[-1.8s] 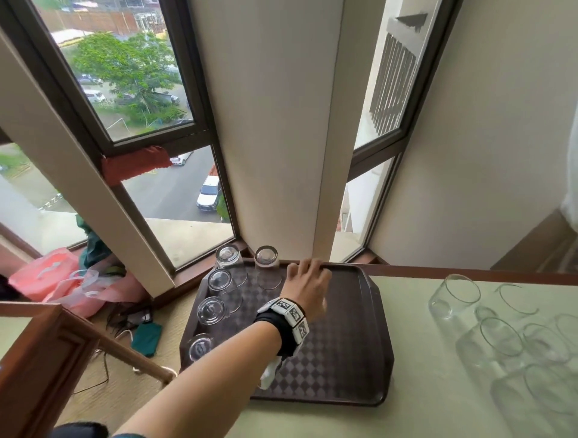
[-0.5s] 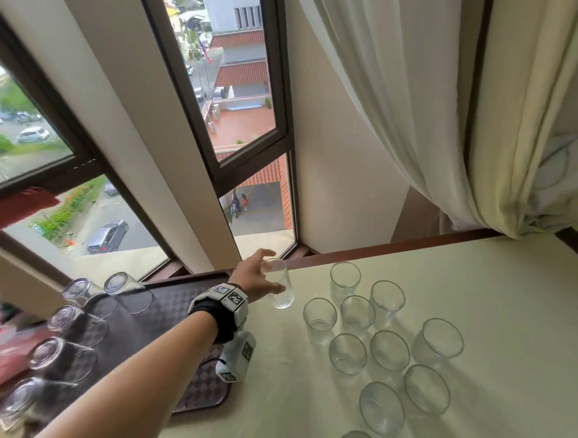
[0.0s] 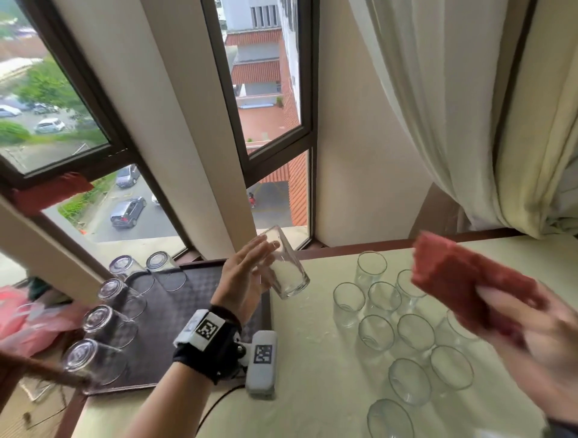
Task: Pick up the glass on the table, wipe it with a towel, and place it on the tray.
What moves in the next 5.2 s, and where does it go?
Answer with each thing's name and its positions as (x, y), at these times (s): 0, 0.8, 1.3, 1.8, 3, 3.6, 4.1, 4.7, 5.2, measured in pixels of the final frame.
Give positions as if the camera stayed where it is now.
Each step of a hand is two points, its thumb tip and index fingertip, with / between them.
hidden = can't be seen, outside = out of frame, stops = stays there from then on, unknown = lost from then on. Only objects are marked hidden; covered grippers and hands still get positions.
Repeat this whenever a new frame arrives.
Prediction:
clear drinking glass: hidden (292, 285) (293, 287) (302, 287) (290, 281) (273, 273) (282, 272) (277, 277) (267, 270)
red towel: hidden (315, 276) (309, 285) (321, 286) (309, 282) (297, 277) (302, 276) (297, 281) (287, 276)

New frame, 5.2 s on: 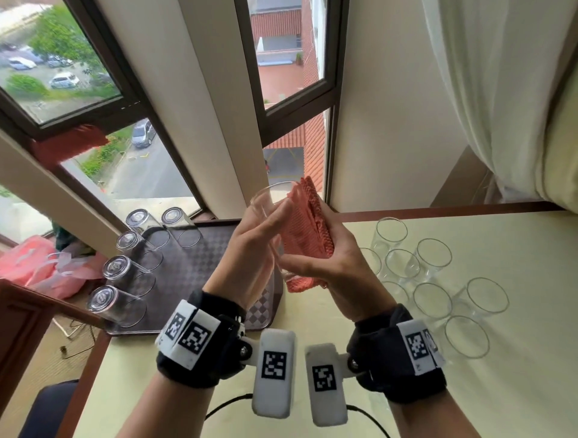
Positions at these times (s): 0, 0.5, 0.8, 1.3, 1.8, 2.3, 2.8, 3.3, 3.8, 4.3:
clear drinking glass: (284, 226) (289, 232) (287, 230) (285, 233) (282, 242) (280, 244) (286, 240) (296, 237) (298, 235) (299, 230)
red towel: (306, 233) (309, 237) (310, 230) (307, 233) (301, 245) (301, 245) (303, 249) (311, 245) (315, 242) (319, 236)
left hand: (295, 205)/(301, 193) (298, 214)/(304, 201) (299, 228)/(310, 219) (300, 223)/(300, 202) (291, 225)/(291, 208) (289, 223)/(302, 213) (278, 220)/(297, 206) (294, 223)/(310, 214) (289, 217)/(304, 210) (303, 222)/(305, 208)
right hand: (279, 260)/(291, 196) (282, 262)/(294, 202) (273, 265)/(305, 193) (275, 269)/(299, 198) (269, 280)/(288, 214) (278, 277)/(284, 216) (284, 273)/(280, 224) (294, 268)/(291, 219) (287, 272)/(299, 212) (287, 267)/(308, 202)

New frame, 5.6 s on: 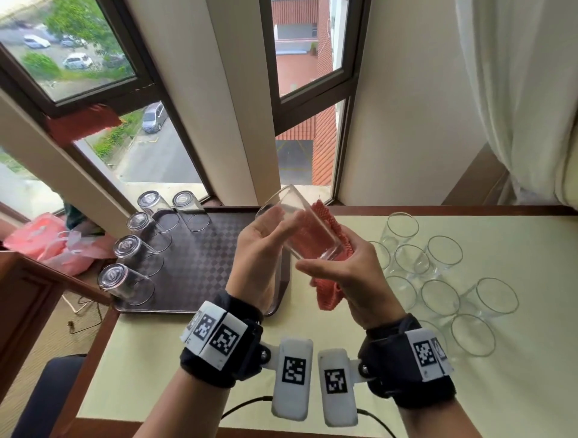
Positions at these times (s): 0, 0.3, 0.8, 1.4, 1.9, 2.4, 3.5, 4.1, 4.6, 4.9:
clear drinking glass: (299, 227) (312, 248) (312, 232) (314, 230) (306, 228) (297, 229) (346, 236) (311, 230) (304, 261) (295, 240)
red towel: (327, 253) (343, 240) (348, 233) (348, 221) (352, 229) (342, 231) (353, 222) (330, 251) (334, 276) (340, 258)
left hand: (305, 223)/(313, 218) (314, 273)/(298, 211) (316, 258)/(302, 215) (314, 251)/(299, 210) (317, 248)/(295, 208) (310, 243)/(287, 211) (356, 276)/(336, 206) (331, 224)/(316, 206) (307, 247)/(307, 232) (295, 229)/(287, 225)
right hand: (296, 272)/(307, 230) (343, 286)/(324, 226) (343, 259)/(334, 207) (348, 250)/(338, 194) (352, 260)/(334, 204) (344, 266)/(331, 204) (336, 231)/(336, 212) (312, 263)/(309, 231) (327, 274)/(305, 255) (341, 219)/(325, 229)

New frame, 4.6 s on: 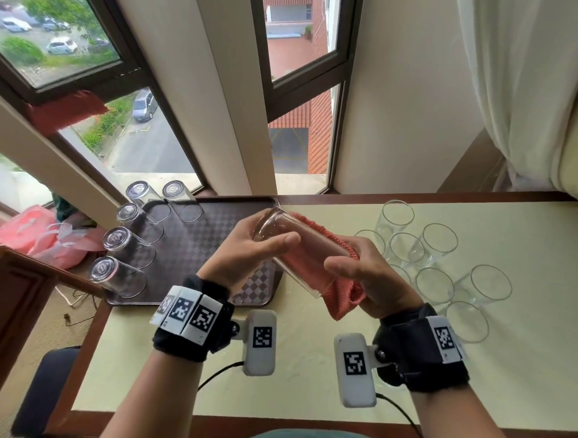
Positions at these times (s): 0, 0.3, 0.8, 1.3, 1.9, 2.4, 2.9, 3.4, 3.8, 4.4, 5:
clear drinking glass: (296, 252) (287, 230) (278, 220) (296, 240) (282, 230) (283, 229) (294, 232) (292, 238) (295, 244) (291, 245) (282, 246)
red towel: (327, 266) (334, 248) (306, 224) (340, 244) (300, 240) (301, 234) (308, 236) (304, 238) (310, 248) (306, 248) (297, 252)
left hand: (299, 237)/(300, 222) (286, 219)/(280, 214) (276, 203)/(275, 208) (294, 225)/(288, 224) (274, 207)/(283, 216) (275, 205)/(283, 215) (286, 209)/(291, 218) (294, 252)/(280, 228) (298, 263)/(289, 233) (296, 274)/(285, 234) (287, 273)/(277, 230)
right hand: (320, 265)/(298, 246) (334, 208)/(319, 218) (307, 225)/(296, 223) (338, 226)/(357, 216) (305, 266)/(300, 224) (295, 254)/(307, 221) (292, 258)/(304, 226) (315, 264)/(304, 232) (312, 270)/(307, 246) (306, 274)/(305, 249) (305, 274)/(296, 254)

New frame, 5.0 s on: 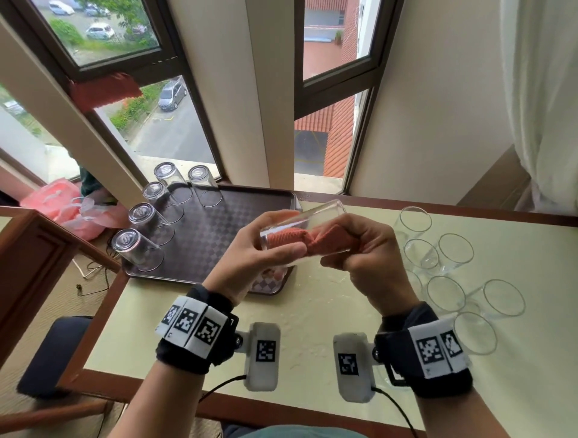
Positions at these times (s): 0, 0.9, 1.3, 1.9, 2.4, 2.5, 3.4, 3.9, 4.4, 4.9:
clear drinking glass: (305, 231) (305, 238) (301, 241) (299, 245) (273, 241) (265, 235) (217, 232) (193, 240) hidden hidden
red towel: (318, 239) (311, 239) (310, 242) (305, 245) (281, 242) (280, 237) (236, 230) (215, 241) hidden hidden
left hand: (309, 254)/(300, 217) (312, 267)/(296, 213) (307, 269)/(294, 215) (304, 272)/(289, 221) (288, 269)/(263, 224) (278, 261)/(260, 225) (215, 259)/(212, 211) (194, 262)/(193, 216) unknown
right hand: (322, 262)/(318, 240) (315, 253)/(314, 230) (310, 259)/(310, 238) (311, 258)/(309, 241) (282, 257)/(286, 237) (282, 258)/(280, 237) (242, 256)/(236, 230) (218, 233)/(216, 226) unknown

